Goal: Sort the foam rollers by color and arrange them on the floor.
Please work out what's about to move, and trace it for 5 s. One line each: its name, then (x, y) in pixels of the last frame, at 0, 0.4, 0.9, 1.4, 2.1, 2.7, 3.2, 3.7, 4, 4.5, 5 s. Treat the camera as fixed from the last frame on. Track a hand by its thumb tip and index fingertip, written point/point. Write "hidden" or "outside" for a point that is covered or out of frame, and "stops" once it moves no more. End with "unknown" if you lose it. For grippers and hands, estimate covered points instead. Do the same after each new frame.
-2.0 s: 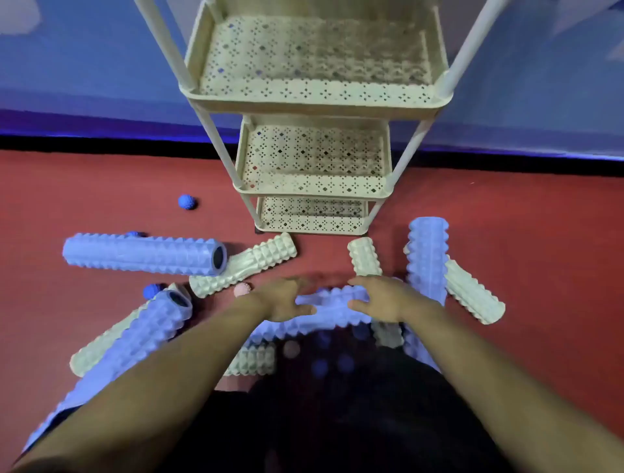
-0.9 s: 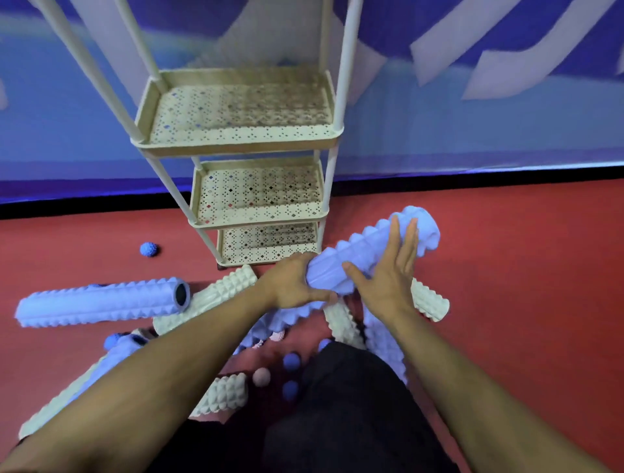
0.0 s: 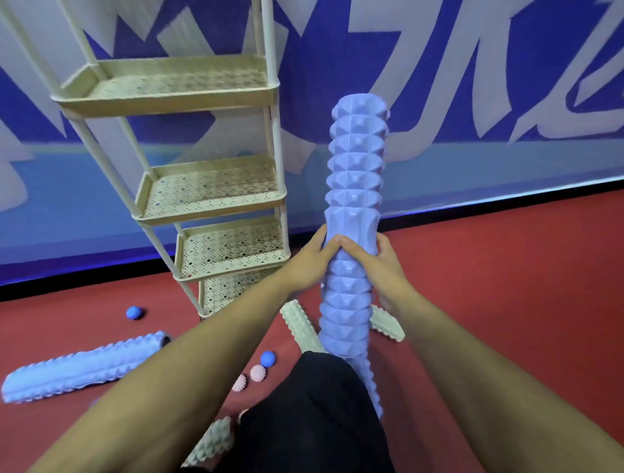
long blue foam roller: (351, 234) (396, 336) (370, 358) (363, 344) (364, 351) (364, 351) (364, 353) (368, 339) (354, 334) (360, 325) (348, 310)
long blue foam roller: (366, 380) (366, 380) (366, 380) (366, 380) (366, 380) (366, 380) (366, 380) (366, 380) (366, 380) (335, 333) (326, 328)
short white foam roller: (385, 323) (385, 323) (385, 323) (385, 323) (367, 320) (346, 301) (264, 350) (256, 354) (261, 358) stops
left hand: (345, 238)/(350, 226) (336, 294)/(332, 288) (332, 325)/(321, 315) (335, 329)/(332, 313) (329, 334)/(323, 320) (343, 302)/(334, 303) (278, 333)/(270, 349) (280, 340)/(262, 327) (299, 336)/(291, 331) (332, 335)/(325, 325) (299, 326)/(298, 321)
right hand: (342, 240)/(354, 237) (385, 336)/(402, 333) (362, 359)/(373, 359) (363, 336)/(370, 335) (371, 334)/(386, 323) (348, 318)/(353, 327) (340, 339)/(362, 326) (348, 331)/(371, 323) (345, 328)/(360, 316) (351, 325)/(365, 320) (319, 316)/(322, 300)

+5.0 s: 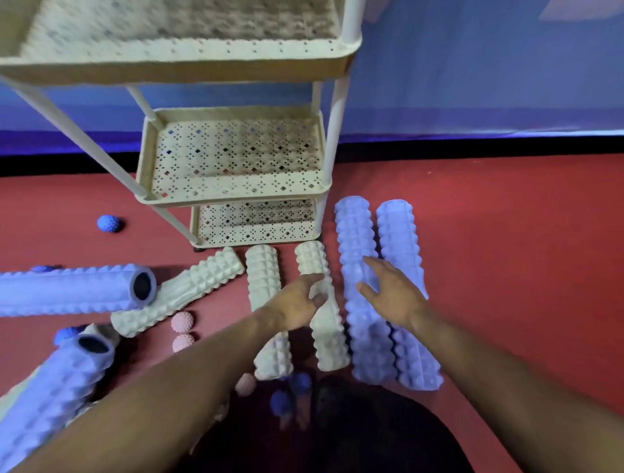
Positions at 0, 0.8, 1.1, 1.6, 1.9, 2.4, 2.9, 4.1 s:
long blue foam roller: (63, 291) (38, 292) (38, 305) (46, 262) (143, 264) (389, 291) (420, 299) (392, 282)
left hand: (326, 294)/(324, 280) (117, 313)/(110, 264) (121, 315)/(112, 271) (38, 305)/(41, 228) (49, 298)/outside (321, 215)/(321, 192) (259, 257)/(257, 242) (93, 372)/(65, 338)
right hand: (359, 285)/(366, 257) (160, 297)/(167, 263) (164, 289)/(171, 255) (87, 332)/(93, 218) (145, 371)/(175, 168) (374, 334)/(388, 243) (392, 265)/(429, 248) (183, 318)/(182, 288)

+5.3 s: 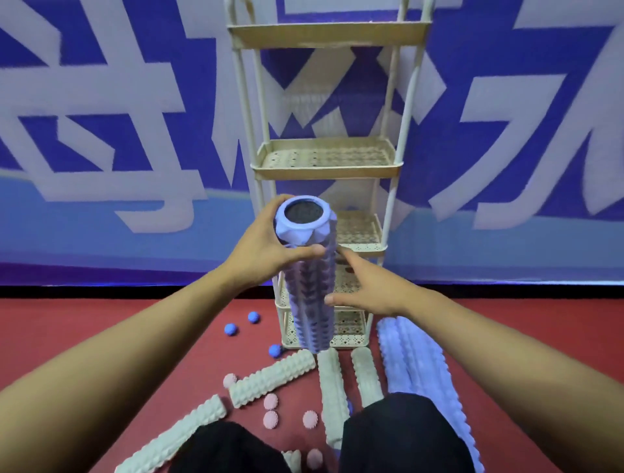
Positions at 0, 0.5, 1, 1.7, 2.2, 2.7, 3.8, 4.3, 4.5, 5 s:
long blue foam roller: (309, 276) (441, 296) (494, 354) (478, 398) (481, 394) stops
short white foam roller: (333, 395) (333, 395) (333, 395) (333, 395) (333, 395) (339, 391) (380, 395) (357, 386) (352, 389) (357, 393)
blue spiky massage ball: (353, 402) (353, 402) (353, 402) (353, 402) (353, 402) (353, 402) (356, 387) (341, 382) (336, 376) (342, 349)
left hand: (323, 251)/(308, 206) (405, 230)/(398, 218) (423, 312)/(411, 304) (423, 380)/(409, 375) (377, 375)/(363, 365) (349, 395)/(331, 396) (348, 420)/(359, 398) (339, 424)/(340, 409) (330, 410)/(328, 402) (354, 403)/(345, 377)
right hand: (323, 301)/(330, 242) (438, 329)/(445, 275) (478, 348)/(493, 335) (476, 390)/(484, 386) (421, 370)/(425, 357) (378, 393)/(382, 382) (372, 396)/(382, 383) (345, 381)/(363, 372) (343, 386)/(363, 373) (367, 394)/(371, 380)

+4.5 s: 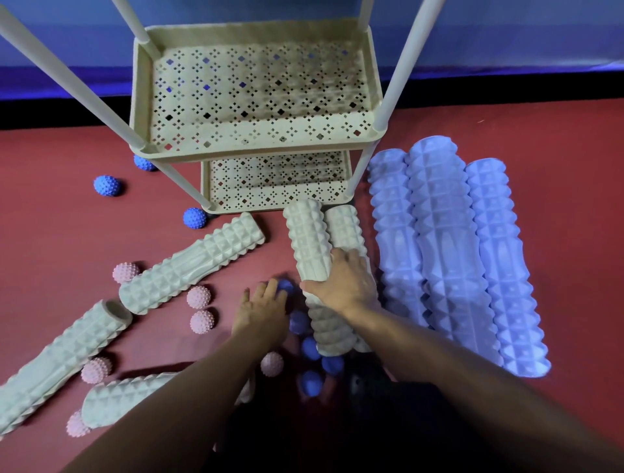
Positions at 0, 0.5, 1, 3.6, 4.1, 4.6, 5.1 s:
short white foam roller: (192, 263) (192, 263) (192, 263) (195, 266) (215, 262) (354, 272) (343, 272)
blue spiky massage ball: (285, 288) (270, 258) stops
left hand: (283, 311)/(281, 296) (321, 299)/(306, 260) (335, 317)/(320, 319) (208, 276)/(186, 255) (237, 283)/(214, 245) (355, 268)/(351, 287) (337, 295)/(338, 285)
right hand: (302, 283)/(335, 255) (341, 288)/(347, 260) (344, 304)/(351, 285) (343, 319)/(323, 302) (329, 326)/(325, 310) (346, 304)/(360, 255) (340, 305)/(354, 269)

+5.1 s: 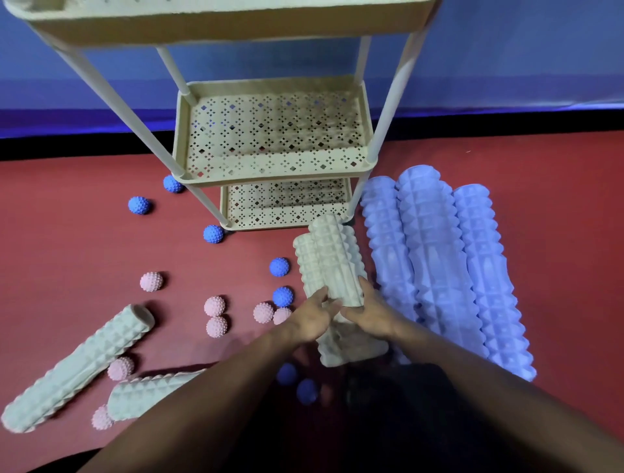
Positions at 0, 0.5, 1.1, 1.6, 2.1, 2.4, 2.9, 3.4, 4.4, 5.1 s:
short white foam roller: (78, 368) (49, 370) (26, 373) (21, 350) hidden hidden (457, 392) (381, 277) (373, 267) (373, 267)
short white foam roller: (161, 393) (161, 393) (161, 393) (161, 393) (161, 393) (161, 393) (161, 393) (161, 393) (183, 396) (136, 365)
left hand: (337, 301)/(338, 293) (193, 267)/(184, 251) (112, 360)/(90, 332) (119, 337)/(97, 305) outside unknown
right hand: (340, 311)/(353, 280) (263, 278)/(260, 248) (178, 314)/(183, 289) (190, 324)/(198, 294) (77, 420)/(118, 283) outside/(294, 430) (398, 373)/(415, 348) (363, 291)/(400, 284) (270, 363)/(270, 327) (259, 354)/(264, 305)

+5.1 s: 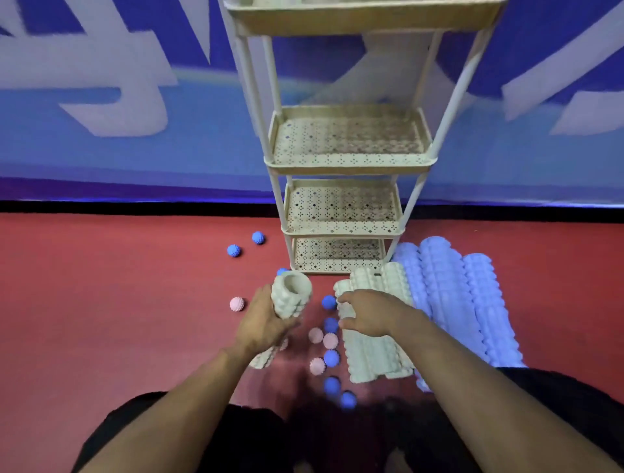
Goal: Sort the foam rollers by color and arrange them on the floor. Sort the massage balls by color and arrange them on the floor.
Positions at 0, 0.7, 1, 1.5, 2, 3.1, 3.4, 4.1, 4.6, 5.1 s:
short white foam roller: (280, 317) (374, 318) (417, 325) (392, 309) (394, 292) stops
blue spiky massage ball: (234, 251) (234, 251) (234, 251) (234, 251) (234, 251) (234, 251) (234, 251) (233, 259) (224, 249) (236, 278)
blue spiky massage ball: (257, 237) (257, 237) (257, 237) (257, 237) (257, 237) (257, 237) (257, 237) (260, 247) (258, 270) (302, 269)
left hand: (297, 322)/(294, 305) (365, 267)/(359, 253) (354, 270)/(337, 266) (329, 300)/(319, 300) (320, 312)/(314, 306) (239, 281)/(227, 273) (223, 263)/(213, 251) (234, 264)/(227, 258) (233, 253)/(226, 244) (250, 287)/(238, 269)
right hand: (340, 323)/(340, 301) (385, 376)/(390, 317) (408, 343)/(419, 336) (384, 318)/(400, 319) (373, 313)/(383, 296) (283, 282)/(284, 261) (251, 260)/(259, 245) (255, 254)/(256, 244) (252, 275)/(253, 264) (290, 280)/(299, 250)

